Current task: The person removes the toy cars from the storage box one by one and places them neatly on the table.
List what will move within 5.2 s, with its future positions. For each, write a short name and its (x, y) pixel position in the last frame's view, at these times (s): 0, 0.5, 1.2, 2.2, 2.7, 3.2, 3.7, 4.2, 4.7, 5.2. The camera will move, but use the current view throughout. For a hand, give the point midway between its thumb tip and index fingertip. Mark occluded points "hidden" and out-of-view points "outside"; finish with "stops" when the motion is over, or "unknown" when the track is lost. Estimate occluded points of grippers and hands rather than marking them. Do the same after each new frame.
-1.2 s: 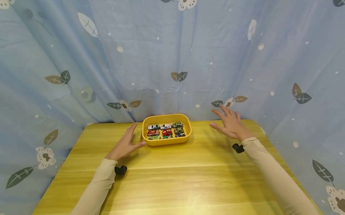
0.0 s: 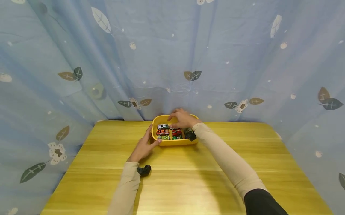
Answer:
white and dark green toy car: (163, 127) (163, 127) (162, 126) (162, 126) (163, 122) (173, 118) (195, 117) (208, 120) (211, 126) (210, 126)
right hand: (167, 124) (164, 125) (162, 126) (163, 127) (163, 122) (173, 118) (195, 116) (209, 119) (212, 125) (211, 125)

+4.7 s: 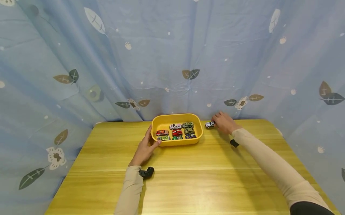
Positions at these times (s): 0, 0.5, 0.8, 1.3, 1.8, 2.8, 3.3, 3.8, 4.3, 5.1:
right hand: (212, 123) (211, 124) (211, 124) (211, 125) (211, 124) (166, 126) (161, 130) (160, 131) (161, 133) (163, 133)

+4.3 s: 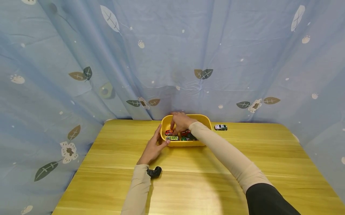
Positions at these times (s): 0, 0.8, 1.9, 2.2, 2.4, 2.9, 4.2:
red and orange toy car: (170, 133) (171, 132) (178, 121) (188, 113) (199, 111) (224, 120) (224, 134)
right hand: (170, 133) (172, 133) (179, 122) (188, 113) (199, 112) (224, 121) (225, 135)

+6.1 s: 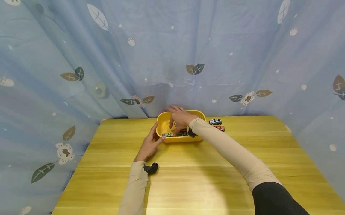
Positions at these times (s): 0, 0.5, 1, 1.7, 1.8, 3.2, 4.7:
lime green and blue toy car: (168, 135) (168, 135) (168, 134) (167, 134) (168, 133) (209, 120) (220, 136)
right hand: (170, 132) (169, 136) (169, 136) (169, 135) (169, 134) (210, 119) (223, 138)

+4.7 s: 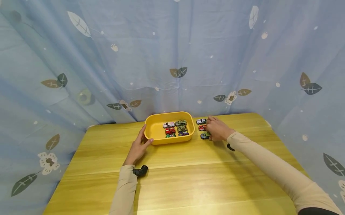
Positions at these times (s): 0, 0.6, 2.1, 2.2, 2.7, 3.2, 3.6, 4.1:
white and pink toy car: (169, 125) (169, 125) (168, 125) (168, 125) (167, 124) (172, 118) (182, 112) (205, 106)
right hand: (209, 137) (203, 131) (168, 124) (168, 124) (169, 123) (173, 116) (182, 110) (205, 105)

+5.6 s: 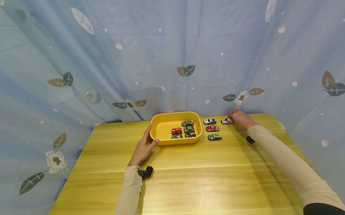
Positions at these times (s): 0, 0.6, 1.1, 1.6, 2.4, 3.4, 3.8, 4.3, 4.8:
red toy car: (176, 131) (176, 131) (176, 131) (176, 131) (176, 132) (176, 130) (175, 123) (192, 114) (225, 117)
right hand: (230, 121) (227, 120) (189, 117) (173, 126) (173, 130) (174, 130) (174, 124) (191, 115) (225, 118)

